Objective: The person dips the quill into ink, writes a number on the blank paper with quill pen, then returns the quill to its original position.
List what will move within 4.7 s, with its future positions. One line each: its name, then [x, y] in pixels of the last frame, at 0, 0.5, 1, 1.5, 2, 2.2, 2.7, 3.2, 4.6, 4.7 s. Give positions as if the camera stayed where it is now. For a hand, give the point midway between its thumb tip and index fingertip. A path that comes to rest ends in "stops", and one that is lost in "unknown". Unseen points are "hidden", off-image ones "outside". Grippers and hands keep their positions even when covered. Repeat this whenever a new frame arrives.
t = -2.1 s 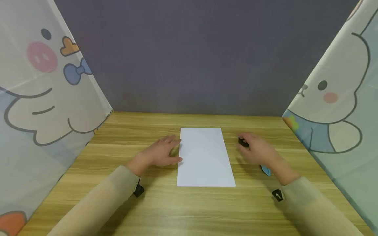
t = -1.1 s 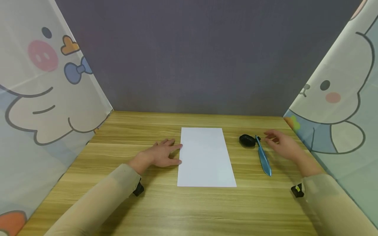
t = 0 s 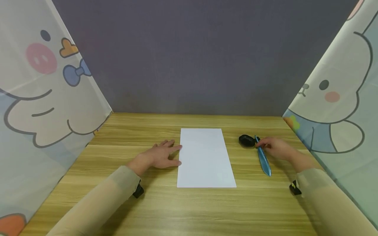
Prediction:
blue feather quill pen: [263, 157] [260, 154] [262, 143] [267, 131] [269, 125] [268, 125] [265, 125] [264, 126] [252, 116] [248, 115]
right hand: [263, 149] [266, 149] [265, 142] [265, 136] [264, 133] [262, 133] [259, 135] [258, 137] [245, 125] [241, 124]

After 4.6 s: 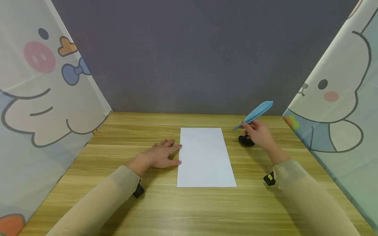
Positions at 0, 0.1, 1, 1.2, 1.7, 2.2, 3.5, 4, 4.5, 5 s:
blue feather quill pen: [253, 115] [249, 115] [226, 113] [225, 113] [223, 114] [220, 115] [220, 116] stops
right hand: [245, 124] [241, 123] [220, 121] [219, 121] [217, 122] [216, 123] [215, 124] [215, 124] stops

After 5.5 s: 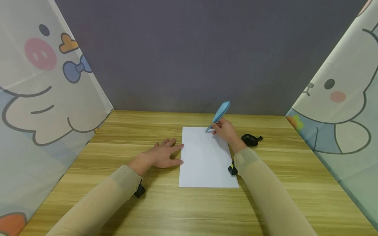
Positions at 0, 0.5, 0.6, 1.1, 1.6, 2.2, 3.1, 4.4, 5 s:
blue feather quill pen: [218, 116] [216, 117] [216, 117] [213, 118] [211, 119] [208, 120] [205, 123] [202, 127] [200, 128]
right hand: [213, 125] [211, 125] [210, 125] [208, 127] [206, 128] [204, 130] [200, 133] [196, 138] [195, 140]

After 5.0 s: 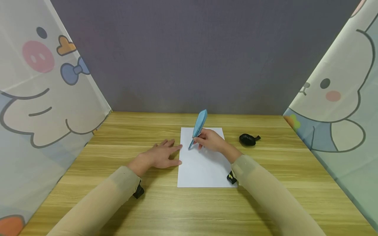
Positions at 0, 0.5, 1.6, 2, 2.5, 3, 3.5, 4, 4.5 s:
blue feather quill pen: [198, 128] [198, 129] [196, 134] [196, 136] [197, 139] [199, 141] [201, 144] [204, 146] [208, 147]
right hand: [193, 140] [193, 142] [192, 148] [192, 150] [193, 154] [195, 156] [198, 159] [201, 161] [205, 163]

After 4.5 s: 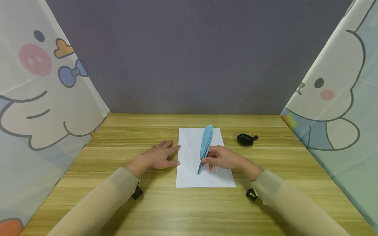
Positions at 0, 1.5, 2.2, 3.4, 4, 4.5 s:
blue feather quill pen: [206, 147] [217, 147] [223, 145] [230, 138] [230, 133] [229, 130]
right hand: [203, 163] [216, 163] [222, 161] [228, 153] [229, 148] [227, 144]

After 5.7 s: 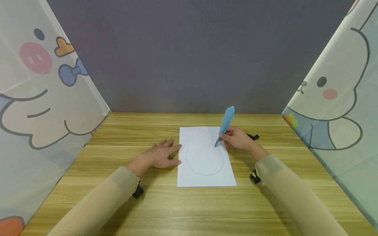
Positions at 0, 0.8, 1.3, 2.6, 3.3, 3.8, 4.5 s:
blue feather quill pen: [225, 125] [218, 124] [214, 123] [203, 124] [198, 126] stops
right hand: [221, 136] [214, 135] [210, 134] [199, 136] [194, 138] [193, 139] [191, 140]

